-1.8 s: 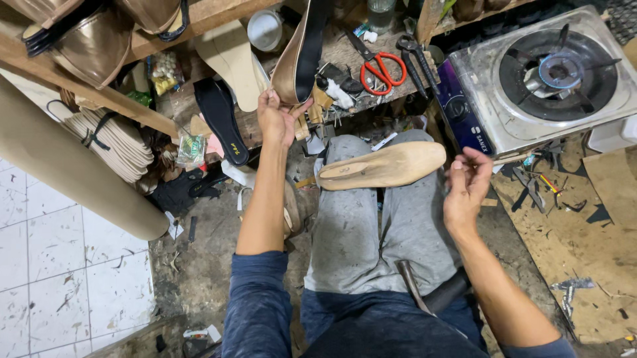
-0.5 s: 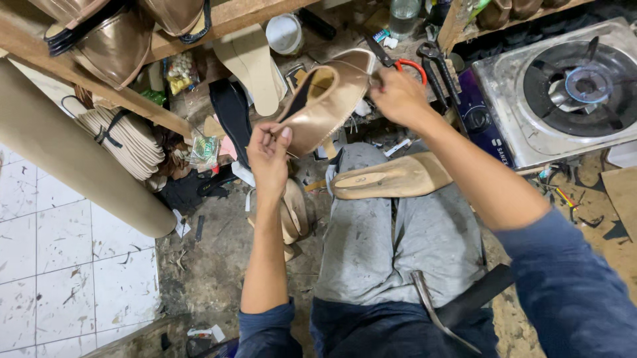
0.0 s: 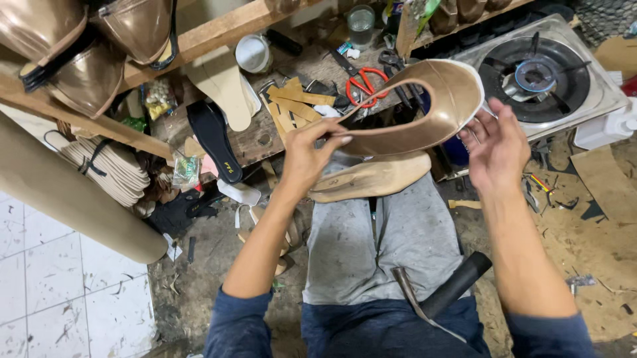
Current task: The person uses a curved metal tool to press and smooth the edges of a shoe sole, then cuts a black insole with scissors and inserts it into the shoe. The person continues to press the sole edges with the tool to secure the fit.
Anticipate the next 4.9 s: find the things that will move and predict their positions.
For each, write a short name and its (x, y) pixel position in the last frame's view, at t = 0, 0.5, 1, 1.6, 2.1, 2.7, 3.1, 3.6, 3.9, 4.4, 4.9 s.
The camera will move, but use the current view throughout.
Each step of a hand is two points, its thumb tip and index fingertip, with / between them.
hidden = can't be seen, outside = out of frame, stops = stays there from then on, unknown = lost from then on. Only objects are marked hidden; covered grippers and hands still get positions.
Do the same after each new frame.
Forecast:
bronze leather shoe upper: (418, 114) (482, 78) (531, 92) (540, 71) (535, 60) (481, 115) (397, 141) (375, 165) (382, 171) (384, 177) (397, 192)
wooden shoe last: (370, 178) (370, 178) (370, 178) (370, 178) (370, 178) (370, 178) (370, 178) (370, 178) (370, 178) (372, 178) (390, 191)
left hand: (344, 139)/(340, 130) (427, 98)/(421, 91) (489, 98)/(481, 96) (497, 75)/(486, 77) (484, 71)/(489, 80) (391, 126)/(394, 118) (302, 176)/(291, 148) (302, 194)/(301, 179) (311, 195)/(312, 182) (319, 203)/(316, 186) (338, 211)/(340, 190)
right hand: (502, 112)/(487, 108) (430, 211)/(426, 201) (389, 226)/(387, 218) (389, 226)/(386, 219) (389, 226)/(386, 218) (559, 144)/(520, 134) (473, 116)/(468, 112) (430, 150)/(436, 156) (433, 158)/(440, 161) (440, 158)/(443, 161) (467, 180)/(466, 181)

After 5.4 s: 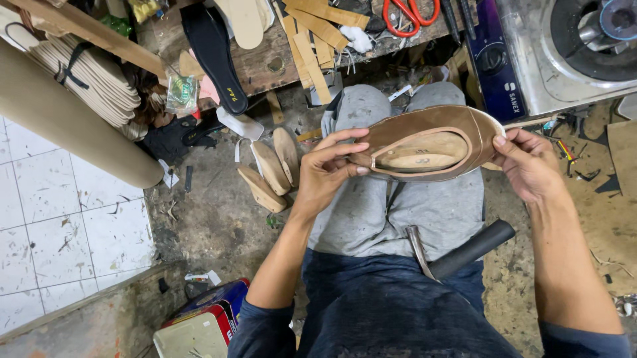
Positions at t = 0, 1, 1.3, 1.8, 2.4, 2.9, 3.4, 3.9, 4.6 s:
bronze leather shoe upper: (428, 144) (428, 150) (417, 149) (390, 151) (393, 80) (400, 78) (444, 92) (445, 155) (444, 92)
wooden shoe last: (422, 152) (421, 152) (409, 149) (388, 138) (398, 72) (399, 63) (459, 95) (445, 139) (446, 94)
black metal pincers: (458, 18) (458, 18) (458, 18) (458, 18) outside (460, 4) (558, 116) (517, 210) (484, 119)
left hand: (364, 171)/(366, 145) (361, 176)/(360, 147) (345, 169)/(344, 141) (453, 181)/(473, 146) (396, 64)/(385, 18) (402, 64)/(395, 21) (443, 101)/(450, 59) (453, 167)/(483, 141) (444, 107)/(474, 63)
right hand: (501, 139)/(500, 139) (499, 142)/(501, 145) (488, 144)/(486, 143) (484, 155)/(476, 153) (457, 11)/(462, 2) (450, 25)/(453, 4) (529, 138)/(535, 133) (514, 227)/(489, 208) (469, 142)/(487, 136)

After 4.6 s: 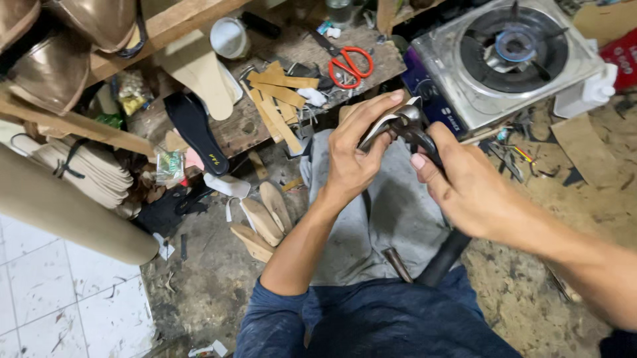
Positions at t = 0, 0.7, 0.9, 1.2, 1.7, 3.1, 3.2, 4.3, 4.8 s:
bronze leather shoe upper: (383, 124) (365, 117) (359, 113) (364, 118) (369, 124) (379, 128) (378, 126) (378, 132) (373, 130)
wooden shoe last: (368, 124) (361, 119) (356, 116) (361, 121) (365, 132) (373, 136) (372, 134) (369, 139) (368, 137)
black metal pincers: (420, 139) (441, 203) (461, 244) (496, 315) (408, 51) (399, 142) (396, 141) (395, 140) (394, 120)
left hand: (389, 136)/(397, 99) (364, 102)/(358, 68) (358, 94)/(352, 62) (362, 102)/(357, 68) (370, 119)/(371, 82) (378, 133)/(384, 101) (377, 130)/(384, 99) (372, 132)/(379, 103) (368, 118)/(375, 83)
right hand: (414, 160)/(428, 152) (463, 214)/(433, 226) (516, 328)/(482, 326) (488, 303)/(473, 301) (362, 102)/(401, 72) (391, 160)/(407, 154) (389, 155)/(404, 150) (390, 160)/(404, 143) (392, 142)/(403, 124)

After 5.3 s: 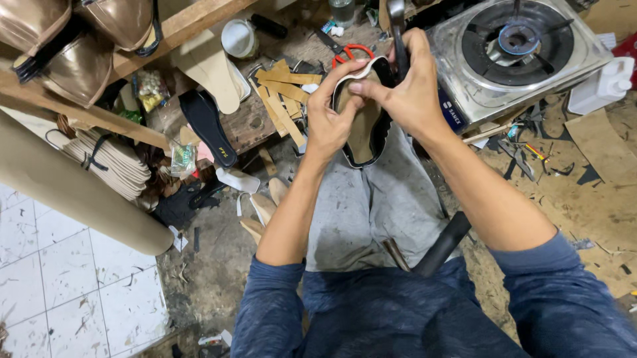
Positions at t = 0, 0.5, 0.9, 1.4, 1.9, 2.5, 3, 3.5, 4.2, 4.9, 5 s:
bronze leather shoe upper: (364, 111) (367, 115) (365, 119) (368, 121) (371, 124) (372, 124) (367, 189) (375, 194) (376, 200) stops
wooden shoe last: (361, 119) (365, 119) (363, 122) (364, 127) (363, 131) (368, 129) (364, 189) (372, 194) (374, 200) stops
black metal pincers: (399, 42) (392, 55) (419, 135) (389, 126) (383, 131) (372, 259) (366, 263) stops
curved metal hammer with black handle: (438, 249) (438, 249) (438, 249) (438, 249) (438, 249) (438, 249) (469, 288) (414, 148) (394, 151) (415, 161) (391, 159)
left hand: (361, 101)/(362, 64) (370, 101)/(369, 69) (367, 106)/(367, 77) (364, 117)/(372, 85) (366, 128)/(371, 84) (368, 106)/(356, 52) (358, 147)/(334, 112) (366, 157)/(337, 112) (381, 167)/(381, 140) stops
right hand: (354, 82)/(396, 55) (369, 91)/(380, 55) (402, 136)/(405, 128) (382, 140)/(396, 130) (379, 145)/(394, 135) (385, 257)/(398, 247) (485, 308)/(477, 275) (403, 169)/(412, 150) (390, 164)/(400, 151) (394, 170)/(402, 158) (394, 173)/(403, 162)

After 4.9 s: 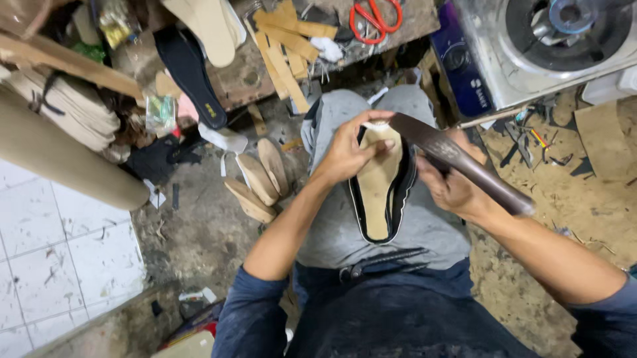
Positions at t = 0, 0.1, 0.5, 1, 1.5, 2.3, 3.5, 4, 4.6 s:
bronze leather shoe upper: (380, 181) (380, 183) (379, 182) (379, 183) (378, 182) (376, 157) (355, 112) (396, 203) (395, 218)
wooden shoe last: (377, 181) (377, 183) (376, 182) (376, 183) (376, 182) (372, 162) (354, 102) (398, 235) (396, 248)
curved metal hammer with black handle: (450, 161) (417, 153) (431, 158) (417, 154) (432, 166) (452, 271) stops
left hand: (386, 145)/(392, 115) (386, 145)/(391, 116) (386, 148)/(392, 118) (379, 146)/(390, 116) (386, 143)/(390, 113) (365, 143)/(363, 102) (330, 100)/(343, 90) (380, 243)/(366, 182) (358, 203)/(361, 207)
right hand: (409, 155)/(420, 143) (407, 158)/(419, 146) (405, 156)/(413, 144) (402, 155)/(413, 144) (406, 161)/(410, 145) (440, 184)/(437, 165) (421, 165)/(413, 138) (433, 186)/(429, 179) (435, 202)/(442, 201)

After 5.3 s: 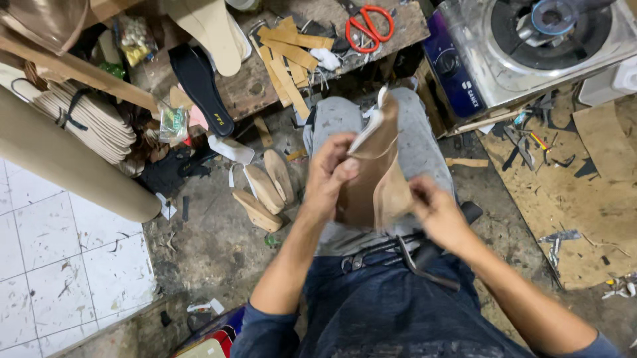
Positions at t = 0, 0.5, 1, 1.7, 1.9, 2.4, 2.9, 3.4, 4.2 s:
bronze leather shoe upper: (368, 169) (369, 117) (362, 129) (368, 125) (370, 122) (371, 123) (367, 123) (364, 122) (362, 119)
wooden shoe last: (386, 184) (371, 117) (346, 120) (346, 118) (345, 117) (361, 125) (376, 119) (373, 118) (362, 119)
black metal pincers: (378, 257) (358, 249) (427, 169) (418, 132) (415, 113) (421, 120) (463, 87) (426, 96) (372, 189)
left hand: (357, 165)/(363, 139) (398, 119)/(376, 82) (383, 131)/(386, 103) (381, 134)/(389, 103) (376, 127)/(388, 97) (394, 108)/(398, 91) (396, 122)/(405, 84) (394, 119)/(402, 85) (324, 140)/(316, 121)
right hand: (401, 198)/(399, 197) (366, 252)/(367, 241) (407, 172)/(408, 167) (403, 154)/(416, 153) (401, 153)/(413, 148) (407, 152)/(418, 143) (427, 133)/(427, 129) (411, 126)/(411, 114) (372, 177)/(366, 171)

